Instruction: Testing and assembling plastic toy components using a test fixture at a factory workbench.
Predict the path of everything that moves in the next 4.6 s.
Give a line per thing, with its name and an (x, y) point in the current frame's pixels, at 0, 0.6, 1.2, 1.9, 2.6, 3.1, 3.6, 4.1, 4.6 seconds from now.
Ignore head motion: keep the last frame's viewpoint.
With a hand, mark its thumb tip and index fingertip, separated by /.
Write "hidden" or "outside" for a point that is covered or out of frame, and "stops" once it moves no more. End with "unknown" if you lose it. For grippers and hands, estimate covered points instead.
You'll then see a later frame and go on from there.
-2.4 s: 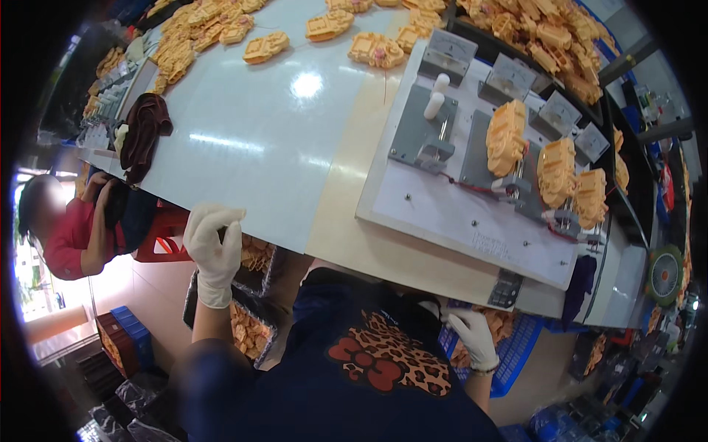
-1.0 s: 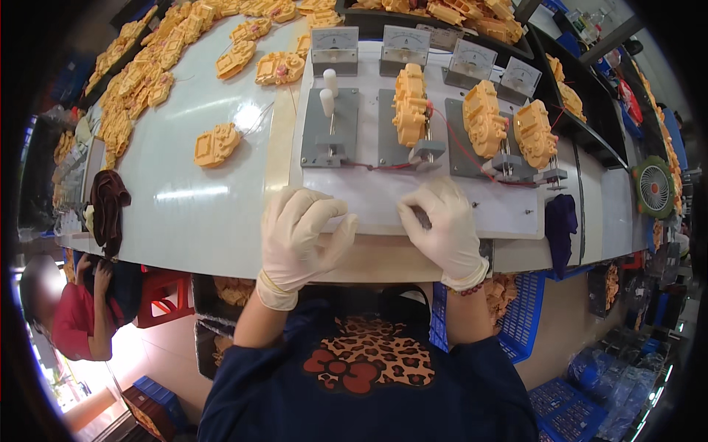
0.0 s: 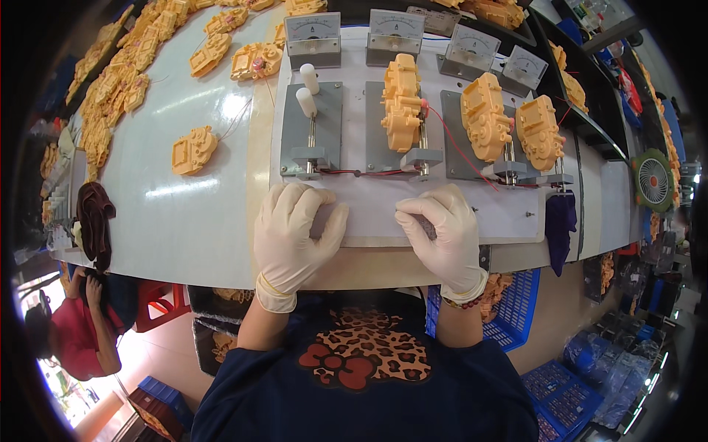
orange plastic toy gearbox: (402, 103) (402, 103) (402, 103) (398, 32) hidden hidden hidden hidden hidden
right hand: (400, 216)/(404, 208) (401, 206)/(405, 199) (411, 209)/(412, 196) (419, 209)/(431, 167) (522, 208)/(544, 175) (472, 215)/(478, 200) (467, 220)/(476, 209) (471, 210)/(475, 205) (472, 211)/(478, 204)

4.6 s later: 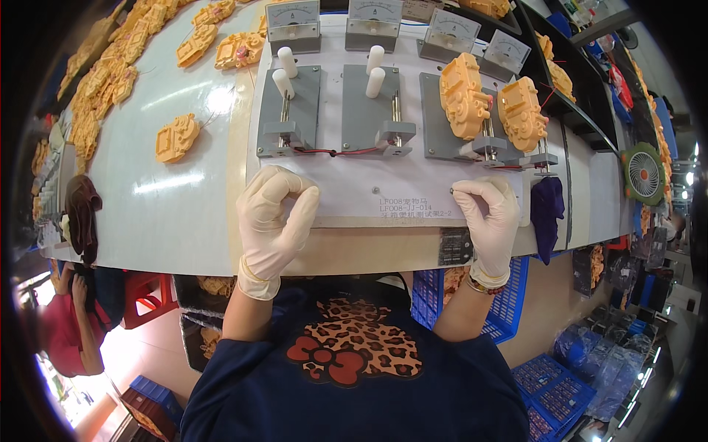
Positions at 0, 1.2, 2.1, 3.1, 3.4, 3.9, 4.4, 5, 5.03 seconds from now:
orange plastic toy gearbox: (464, 96) (464, 96) (428, 40) outside outside hidden hidden hidden hidden
left hand: (311, 191)/(305, 196) (310, 190)/(306, 195) outside outside unknown
right hand: (454, 195)/(460, 187) (460, 192)/(471, 178) (449, 192)/(474, 147) (454, 200)/(484, 153) (438, 210)/(470, 164) (450, 206)/(484, 165) (500, 197)/(507, 195) (513, 197)/(515, 192) (513, 197)/(515, 192)

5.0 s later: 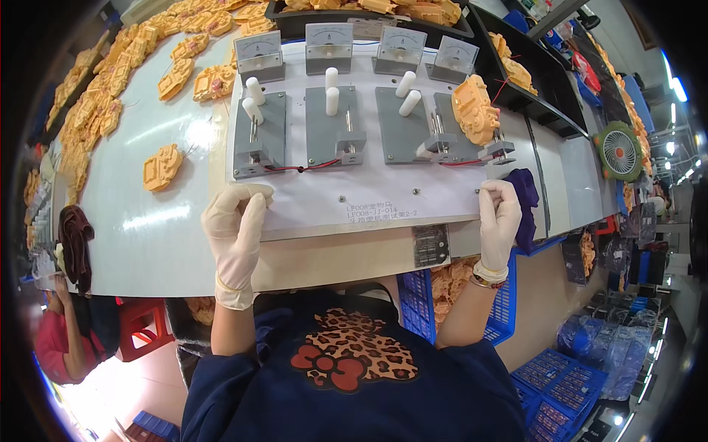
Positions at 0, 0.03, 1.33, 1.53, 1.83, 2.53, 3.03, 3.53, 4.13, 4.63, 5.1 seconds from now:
orange plastic toy gearbox: (475, 109) (475, 109) (475, 109) (475, 109) (475, 109) (475, 109) (477, 118) (202, 348) hidden hidden hidden
orange plastic toy gearbox: (163, 168) (163, 168) (163, 168) (163, 168) (163, 168) (163, 168) (163, 168) (163, 168) (163, 168) (177, 152) (247, 39)
left hand: (256, 200)/(263, 195) (257, 199)/(264, 195) (261, 198)/(267, 195) (261, 198)/(266, 195) (262, 197)/(267, 193) (502, 120)/(484, 95) (501, 114)/(479, 99) (181, 374)/(192, 358) (159, 388)/(157, 385) (179, 162)/(168, 130) (268, 39)/(251, 7)
right hand: (481, 191)/(483, 187) (481, 192)/(483, 187) (480, 188)/(482, 185) (480, 188)/(482, 184) (480, 187)/(481, 184) (474, 168)/(494, 150) (482, 174)/(496, 156) (531, 177)/(555, 165) (436, 216)/(462, 170) (331, 239)/(329, 177) (257, 214)/(257, 155)

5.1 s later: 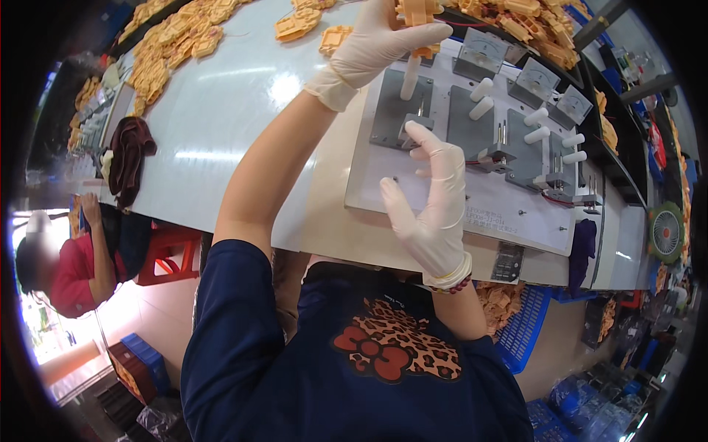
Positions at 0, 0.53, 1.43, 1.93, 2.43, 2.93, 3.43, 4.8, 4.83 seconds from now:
orange plastic toy gearbox: (418, 15) (421, 19) (413, 83) (406, 85) stops
orange plastic toy gearbox: (335, 40) (335, 40) (335, 40) (335, 40) (360, 40) (280, 40) (382, 5) (484, 111) (484, 111)
left hand: (448, 28)/outside (446, 31)/outside (431, 85)/(433, 80) (396, 30)/(413, 17) (360, 57)/(364, 24) (253, 29)/(303, 20) (399, 32)/(406, 4) (311, 19)/outside (307, 26)/(292, 4)
right hand: (389, 184)/(412, 129) (385, 187)/(405, 140) (383, 190)/(404, 139) (382, 189)/(425, 136) (475, 184)/(507, 147) (475, 203)/(495, 179) (466, 199)/(489, 174) (524, 270)/(546, 248) (523, 269)/(546, 247)

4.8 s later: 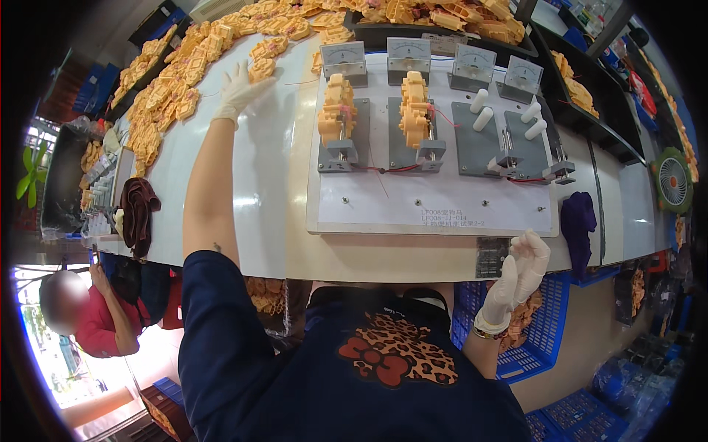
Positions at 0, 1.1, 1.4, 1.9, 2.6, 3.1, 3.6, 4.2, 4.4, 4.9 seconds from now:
orange plastic toy gearbox: (262, 70) (493, 72) (495, 58) (492, 132) (487, 118) stops
orange plastic toy gearbox: (269, 48) (269, 48) (269, 48) (269, 48) (274, 49) (270, 76) (246, 101) (451, 138) (558, 101) (535, 138)
left hand: (271, 75)/(254, 57) (513, 47)/(503, 46) (519, 57)/(505, 41) (523, 124)/(498, 121) (283, 63)/(266, 43) (276, 86)/(260, 67) (220, 92)/(273, 68) (456, 180)/(492, 123) (555, 114)/(573, 101) (524, 135)/(549, 146)
right hand: (506, 261)/(527, 233) (487, 188)/(510, 164) (485, 194)/(507, 179) (483, 201)/(508, 176) (526, 287)/(541, 271) (541, 258)/(550, 242) (555, 197)/(582, 173) (545, 191)/(561, 179) (543, 193)/(559, 182) (539, 194)/(559, 182)

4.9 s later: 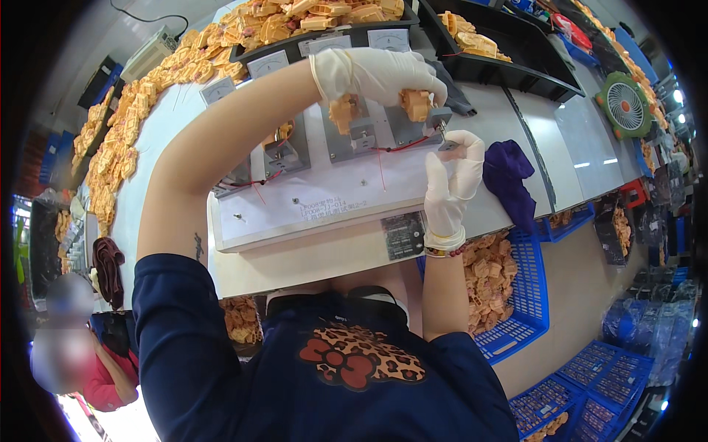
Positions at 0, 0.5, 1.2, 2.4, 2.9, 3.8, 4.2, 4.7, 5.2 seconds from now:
orange plastic toy gearbox: (416, 102) (409, 89) stops
left hand: (402, 103)/(434, 104) (255, 215)/(263, 208) (251, 211)/(241, 220) (310, 206)/(301, 205) (308, 206)/(300, 201) (310, 201)/(302, 201) (307, 207)/(300, 204) (293, 208)/(288, 205) (167, 248)/(201, 175)
right hand: (428, 155)/(447, 135) (434, 169)/(438, 164) (387, 184)/(382, 175) (377, 179)/(377, 172) (380, 173)/(379, 166) (379, 172)/(379, 166) (370, 176)/(377, 158) (353, 192)/(360, 165) (354, 189)/(362, 157)

